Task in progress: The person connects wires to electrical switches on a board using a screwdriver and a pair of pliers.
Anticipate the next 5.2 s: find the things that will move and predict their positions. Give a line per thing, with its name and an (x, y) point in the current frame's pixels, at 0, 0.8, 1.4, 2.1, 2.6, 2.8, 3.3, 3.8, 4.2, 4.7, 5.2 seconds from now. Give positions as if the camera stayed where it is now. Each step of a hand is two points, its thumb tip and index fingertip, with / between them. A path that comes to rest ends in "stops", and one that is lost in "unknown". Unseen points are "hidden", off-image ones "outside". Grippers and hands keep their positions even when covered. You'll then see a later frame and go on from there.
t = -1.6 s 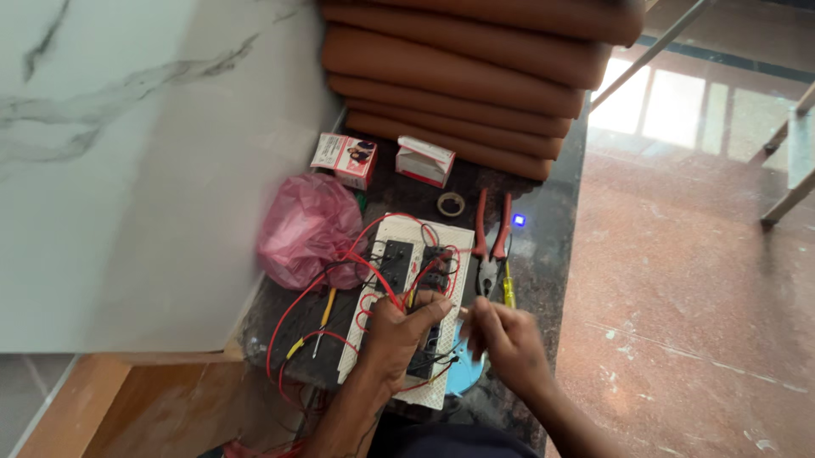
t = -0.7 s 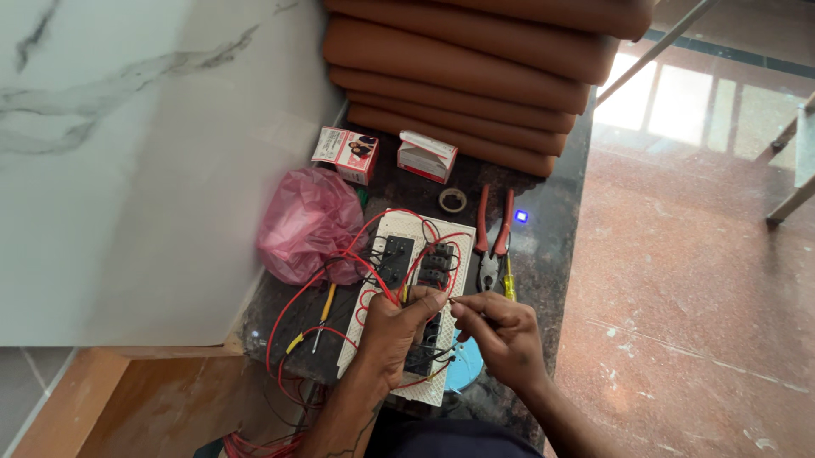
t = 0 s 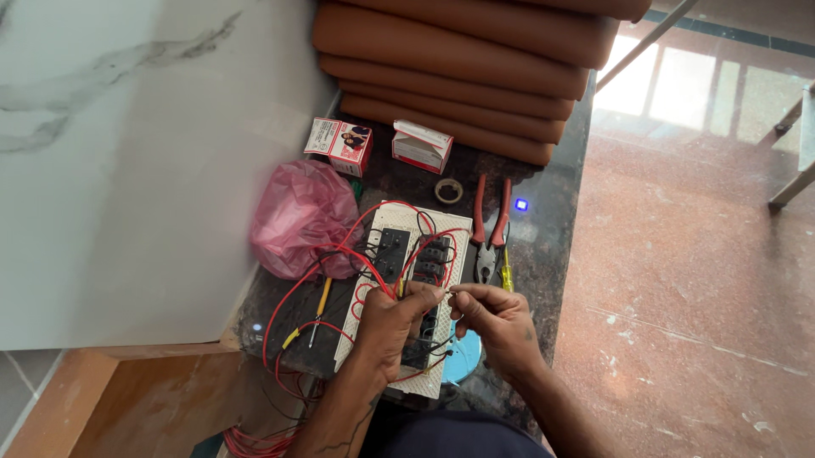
yellow-handled tester screwdriver: (506, 272) (506, 272) (506, 272) (519, 283) (483, 293) (464, 294) (423, 291) (385, 287) hidden hidden hidden
bunch of red and black wires: (387, 289) (361, 292) (381, 297) (389, 272) (380, 270) (377, 279) (372, 281) (365, 277) stops
left hand: (435, 295)/(437, 299) (401, 280)/(404, 282) (422, 292)/(422, 292) (427, 299)/(405, 298) (428, 288)/(404, 278) (402, 273)/(406, 285) (390, 269)/(397, 281) (388, 271)/(390, 277) (384, 268)/(390, 269) stops
right hand: (462, 298)/(449, 292) (442, 293)/(432, 290) (418, 284)/(418, 255) (521, 288)/(525, 275) (487, 300)/(492, 270) (468, 299)/(487, 257) (439, 297)/(448, 255) (418, 295)/(411, 267) (417, 301)/(431, 299) (407, 306)/(409, 307) (409, 307)/(408, 301)

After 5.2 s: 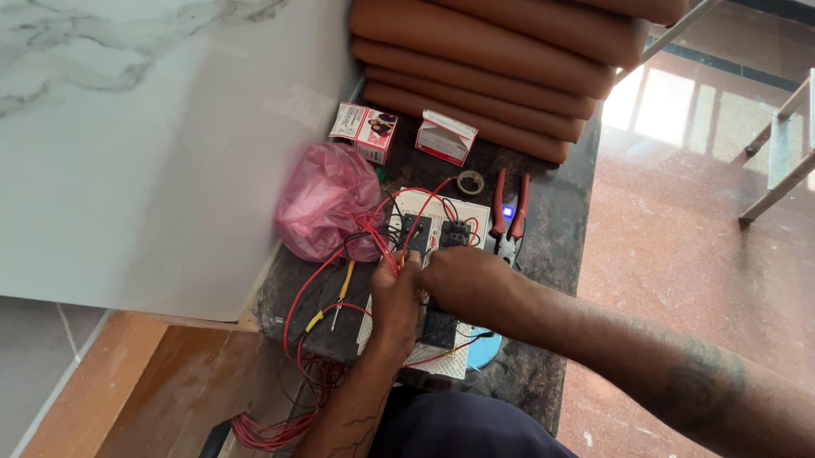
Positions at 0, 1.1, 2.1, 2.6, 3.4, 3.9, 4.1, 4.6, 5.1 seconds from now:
yellow-handled tester screwdriver: hidden hidden hidden (530, 259) (541, 275) (511, 267) (499, 271) (497, 268) (534, 263)
bunch of red and black wires: (392, 262) (401, 269) (400, 275) (410, 274) (434, 270) (428, 254) (421, 256) (422, 258) (429, 251)
left hand: (415, 255)/(419, 259) (420, 258)/(426, 267) (419, 267)/(426, 282) (435, 266)/(432, 286) (476, 275)/(460, 275) (463, 263)/(444, 266) (459, 259)/(442, 263) (460, 261)/(441, 267) (466, 275)/(451, 266)
right hand: (446, 292)/(444, 286) (447, 292)/(446, 283) (474, 279)/(465, 275) (486, 261)/(486, 252) (500, 274)/(497, 270) (476, 271)/(477, 268) (469, 275)/(471, 274) (466, 282)/(469, 276) (528, 280)/(516, 250)

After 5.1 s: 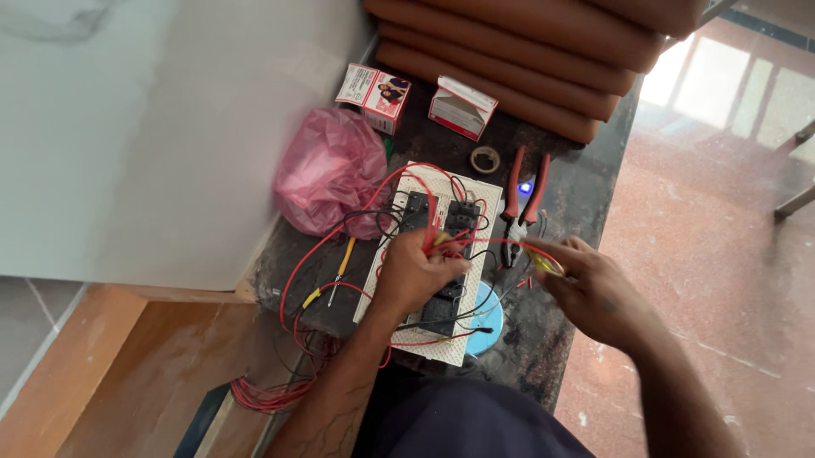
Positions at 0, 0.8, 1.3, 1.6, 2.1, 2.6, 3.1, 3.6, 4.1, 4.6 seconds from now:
yellow-handled tester screwdriver: (542, 261) (519, 263) (487, 252) (476, 264) (469, 265) (467, 260) (461, 267) (456, 261) hidden hidden
bunch of red and black wires: (432, 238) (481, 226) (475, 219) (470, 213) (469, 217) stops
left hand: (469, 266)/(453, 255) (489, 265)/(494, 241) (488, 246)/(474, 235) (482, 243)/(465, 239) (477, 242)/(466, 234) (467, 248)/(464, 239) (469, 249)/(458, 243) (464, 255)/(460, 244) (464, 246)/(459, 241) (466, 246)/(462, 241)
right hand: (534, 276)/(525, 241) (505, 266)/(519, 229) (470, 262)/(477, 231) (474, 271)/(466, 244) (470, 272)/(460, 246) (455, 268)/(458, 233) (445, 280)/(439, 233) (458, 271)/(451, 230) (443, 266)/(440, 228) (446, 265)/(445, 230)

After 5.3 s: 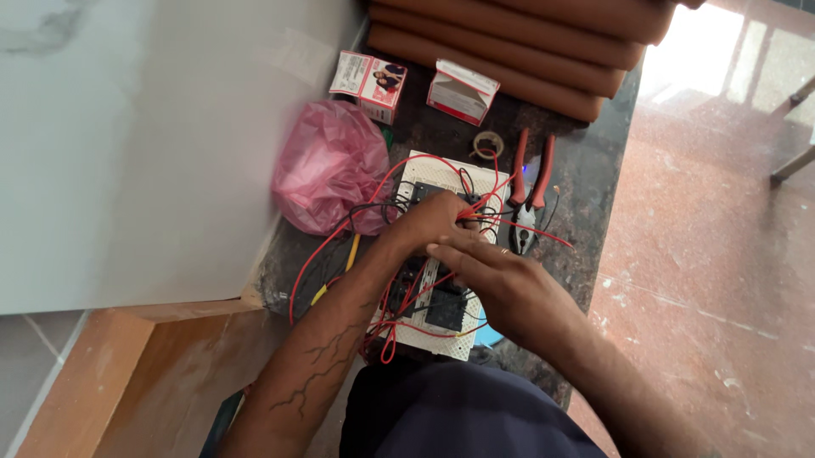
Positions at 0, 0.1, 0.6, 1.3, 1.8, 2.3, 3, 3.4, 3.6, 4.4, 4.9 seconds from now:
left hand: (479, 245)/(465, 239) (480, 244)/(468, 239) (478, 242)/(462, 239) (477, 243)/(459, 241) (472, 243)/(459, 240) (468, 244)/(454, 238) (458, 244)/(458, 237) (471, 240)/(452, 240) stops
right hand: (467, 282)/(437, 255) (478, 276)/(445, 259) (472, 275)/(460, 267) (472, 265)/(460, 246) (476, 268)/(457, 253) (451, 259)/(449, 248) (460, 255)/(444, 238) (457, 268)/(452, 246) (449, 258)/(446, 242) (469, 270)/(472, 267) (470, 267)/(490, 271)

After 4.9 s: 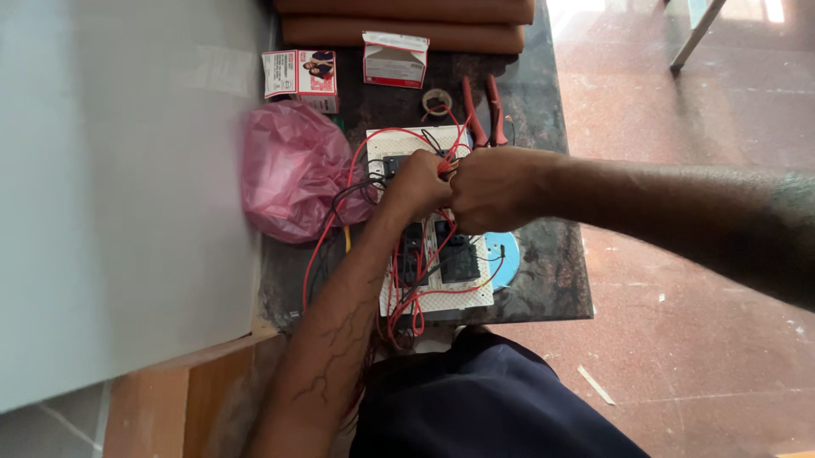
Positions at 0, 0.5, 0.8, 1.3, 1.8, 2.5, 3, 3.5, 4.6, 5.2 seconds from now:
yellow-handled tester screwdriver: hidden hidden hidden hidden (517, 231) (526, 200) (531, 223) stops
bunch of red and black wires: (444, 167) (445, 167) (447, 164) (451, 168) (427, 164) (398, 203) (418, 194) (364, 189) (376, 202) (371, 210)
left hand: (461, 192)/(446, 193) (464, 194)/(450, 192) (463, 184)/(445, 190) (463, 192)/(453, 194) (467, 163)/(456, 167) (429, 180)/(433, 200) (438, 190)/(440, 185) (377, 175)/(388, 175) (392, 188)/(404, 191) (387, 196)/(400, 197)
right hand: (481, 210)/(501, 207) (477, 209)/(471, 203) (481, 216)/(492, 218) (488, 214)/(493, 216) (515, 239)/(517, 236) (506, 211)/(504, 209) (460, 191)/(445, 194) (495, 159)/(490, 154) (466, 158)/(472, 164) (472, 159)/(474, 163)

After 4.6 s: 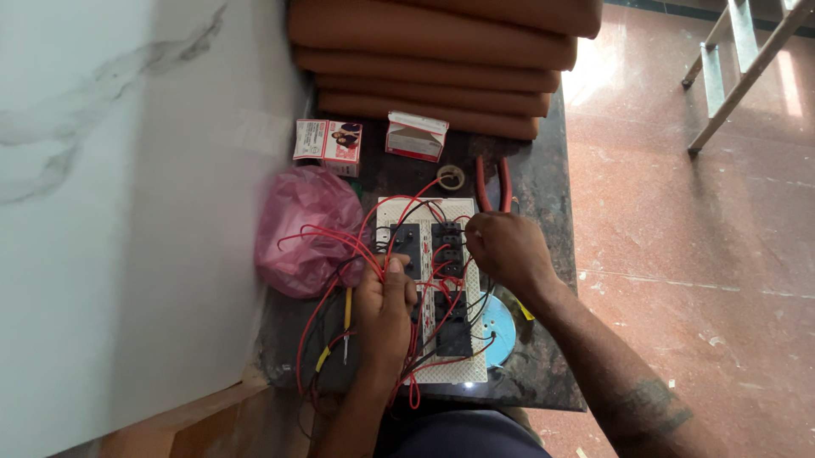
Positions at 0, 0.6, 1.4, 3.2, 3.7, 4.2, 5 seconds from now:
bunch of red and black wires: (381, 270) (375, 277) (383, 281) hidden hidden hidden (427, 247)
left hand: (395, 261)/(407, 263) (390, 268)/(402, 269) (399, 272)/(414, 274) outside outside (495, 46)/(491, 63) (443, 241)/(454, 244)

